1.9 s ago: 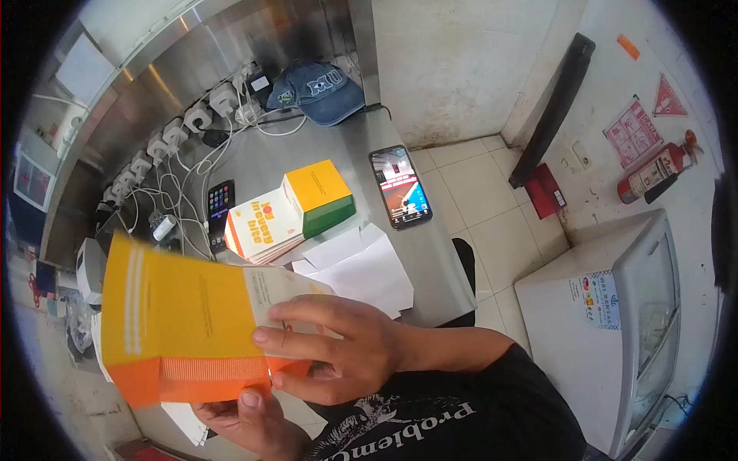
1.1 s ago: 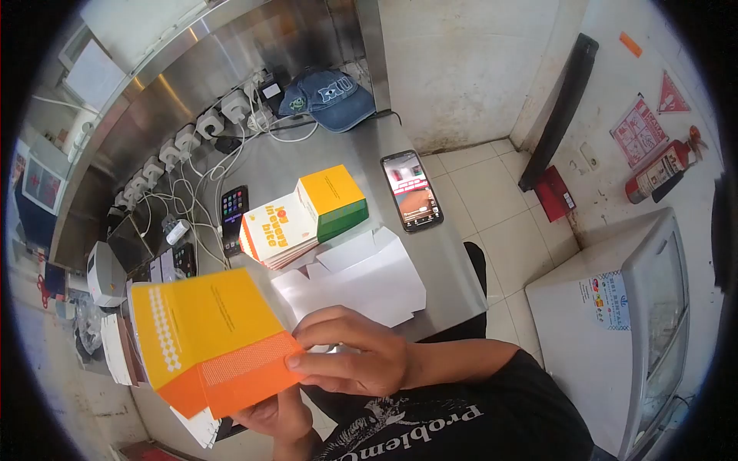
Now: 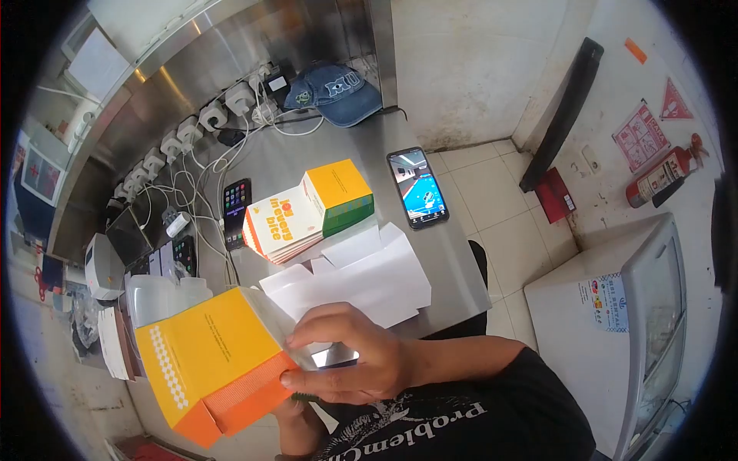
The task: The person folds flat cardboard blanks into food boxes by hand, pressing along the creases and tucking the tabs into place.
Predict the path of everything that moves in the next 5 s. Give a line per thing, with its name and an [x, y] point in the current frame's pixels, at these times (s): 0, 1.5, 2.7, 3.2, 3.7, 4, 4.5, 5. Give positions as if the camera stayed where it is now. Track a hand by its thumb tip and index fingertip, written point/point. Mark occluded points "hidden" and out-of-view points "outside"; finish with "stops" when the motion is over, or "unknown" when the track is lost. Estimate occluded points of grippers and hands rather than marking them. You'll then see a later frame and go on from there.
printed cardboard food box: [225, 360] [248, 335] [259, 295] [248, 309] [262, 338] [266, 330] [266, 337] [268, 317]
left hand: [281, 373]/[256, 337] [261, 353]/[252, 328] [283, 351]/[275, 333] [330, 347]/[304, 339] [239, 329]/[253, 316] [242, 328]/[251, 307] [295, 338]/[277, 317] [297, 328]/[281, 316]
right hand: [307, 387]/[288, 385] [296, 356]/[289, 335] [302, 353]/[289, 336] [312, 343]/[307, 306] [317, 360]/[308, 357] [314, 354]/[305, 342] [319, 337]/[312, 321] [312, 335]/[305, 315]

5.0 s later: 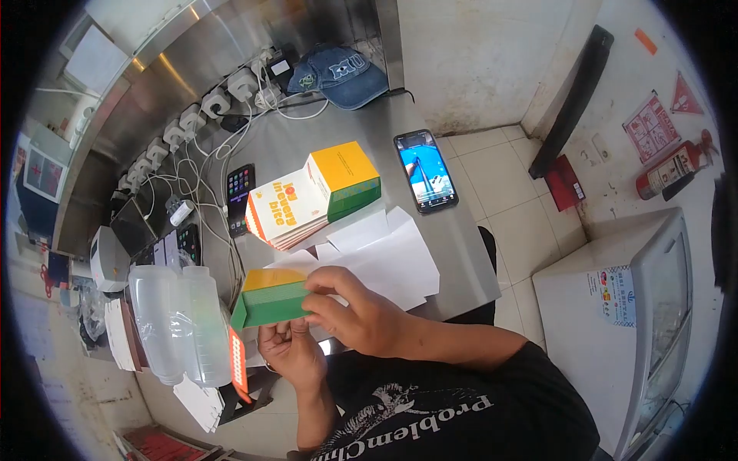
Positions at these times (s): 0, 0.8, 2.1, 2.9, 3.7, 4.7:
printed cardboard food box: [270, 305] [268, 305] [263, 293] [265, 322] [274, 337] [263, 357]
left hand: [300, 317]/[284, 305] [293, 322]/[284, 304] [306, 303]/[300, 289] [298, 308]/[286, 298] [299, 363]/[270, 319] [308, 322]/[300, 315]
right hand: [315, 324]/[308, 303] [313, 329]/[303, 304] [308, 300]/[298, 292] [313, 324]/[300, 312] [329, 337]/[317, 324] [312, 335]/[303, 322]

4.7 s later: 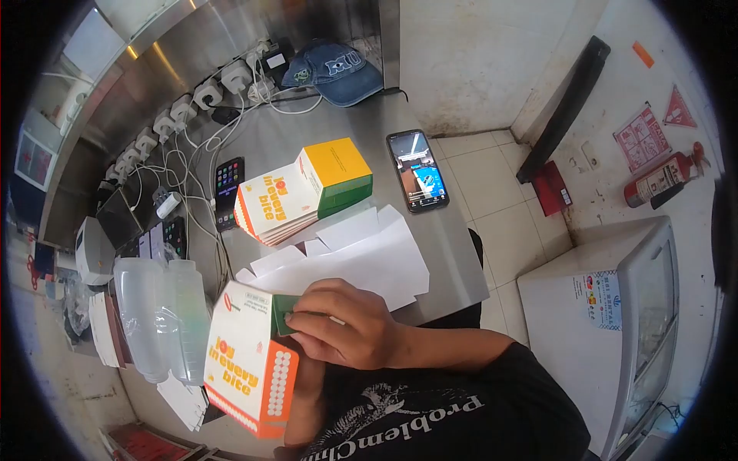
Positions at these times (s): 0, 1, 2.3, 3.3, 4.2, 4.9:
printed cardboard food box: [251, 355] [259, 315] [263, 310] [253, 331] [249, 308] [261, 290]
left hand: [297, 319]/[289, 312] [277, 334]/[269, 306] [208, 375]/[203, 331] [277, 351]/[271, 342] [287, 329]/[277, 320] [287, 330]/[279, 316]
right hand: [303, 333]/[295, 319] [309, 336]/[297, 321] [310, 347]/[300, 271] [302, 366]/[294, 350] [308, 326]/[298, 316] [310, 336]/[294, 323]

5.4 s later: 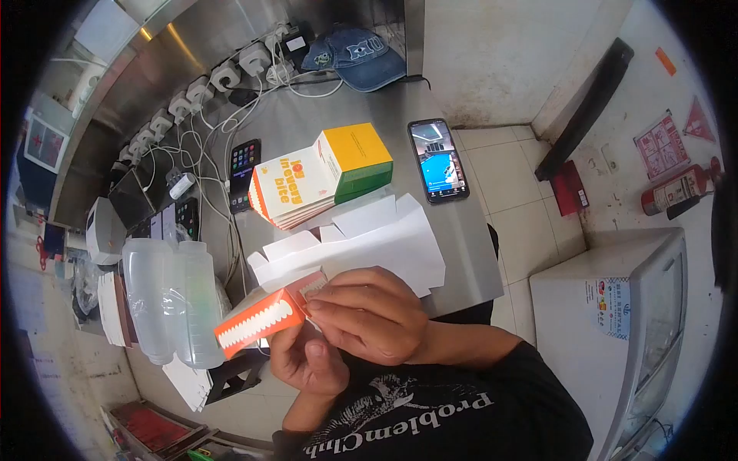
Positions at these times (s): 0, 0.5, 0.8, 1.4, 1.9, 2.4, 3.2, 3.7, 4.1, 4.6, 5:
printed cardboard food box: [268, 313] [261, 279] [259, 279] [275, 301] [257, 322] [255, 331] [257, 341] [256, 345] [252, 347] [244, 345] [252, 355]
left hand: [313, 352]/[292, 312] [283, 345]/[276, 310] [344, 318]/[329, 312] [257, 325]/[264, 290] [278, 325]/[275, 306] [301, 316]/[291, 299] [295, 313]/[280, 303] [290, 315]/[277, 305] [285, 321]/[270, 306] [283, 324]/[276, 313] [288, 322]/[276, 310]
right hand: [319, 321]/[314, 305] [313, 340]/[307, 333] [322, 299]/[315, 260] [320, 331]/[313, 326] [329, 317]/[320, 307] [324, 311]/[319, 297] [317, 336]/[307, 320] stops

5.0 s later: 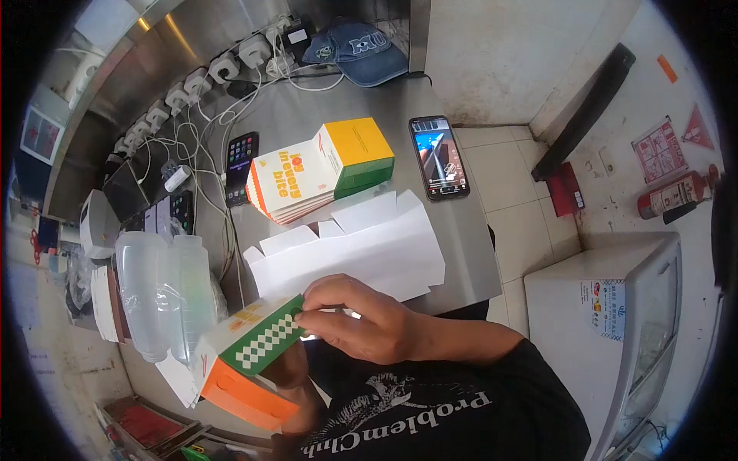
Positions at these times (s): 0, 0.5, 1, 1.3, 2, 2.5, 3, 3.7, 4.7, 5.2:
printed cardboard food box: [249, 353] [251, 357] [246, 351] [242, 344] [248, 295] [251, 293] [277, 316] [314, 375] [326, 343] [306, 309]
left hand: [285, 319]/[273, 306] [285, 324]/[260, 309] [300, 341]/[274, 307] [297, 337]/[261, 305] [290, 330]/[239, 299] [300, 339]/[254, 300] [258, 361]/[233, 327] [260, 376]/[265, 356] [280, 334]/[294, 324] [274, 322]/[289, 315]
right hand: [316, 332]/[304, 317] [309, 334]/[298, 322] [305, 332]/[307, 317] [306, 342]/[304, 328] [315, 338]/[301, 319] [319, 336]/[303, 324] [339, 327]/[330, 332] [306, 366]/[311, 354] [315, 315]/[336, 301] [323, 300]/[320, 296]

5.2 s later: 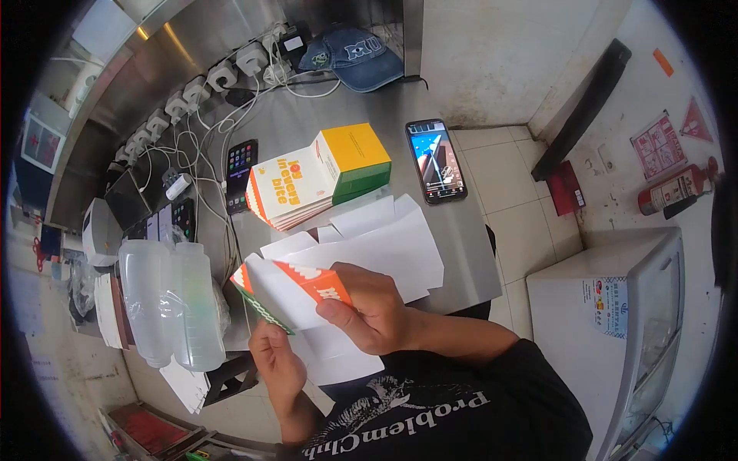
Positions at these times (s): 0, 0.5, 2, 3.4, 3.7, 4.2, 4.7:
printed cardboard food box: [306, 313] [289, 314] [302, 178] [316, 186] [320, 181] stops
flat cardboard box blank: [357, 248] [357, 248] [357, 248] [357, 248] [357, 272] [363, 268] [227, 300]
left hand: [274, 326]/[290, 320] [246, 374]/[256, 344] [328, 243]/[297, 212] [292, 222]/[283, 180] [377, 300]/[364, 265] [377, 298]/[364, 274] [208, 362]/[194, 339]
right hand: [321, 304]/[319, 300] [314, 347]/[299, 343] [323, 192]/[319, 157] [334, 187]/[327, 159] [335, 187]/[332, 160] [335, 181]/[328, 146] [314, 372]/[302, 360]

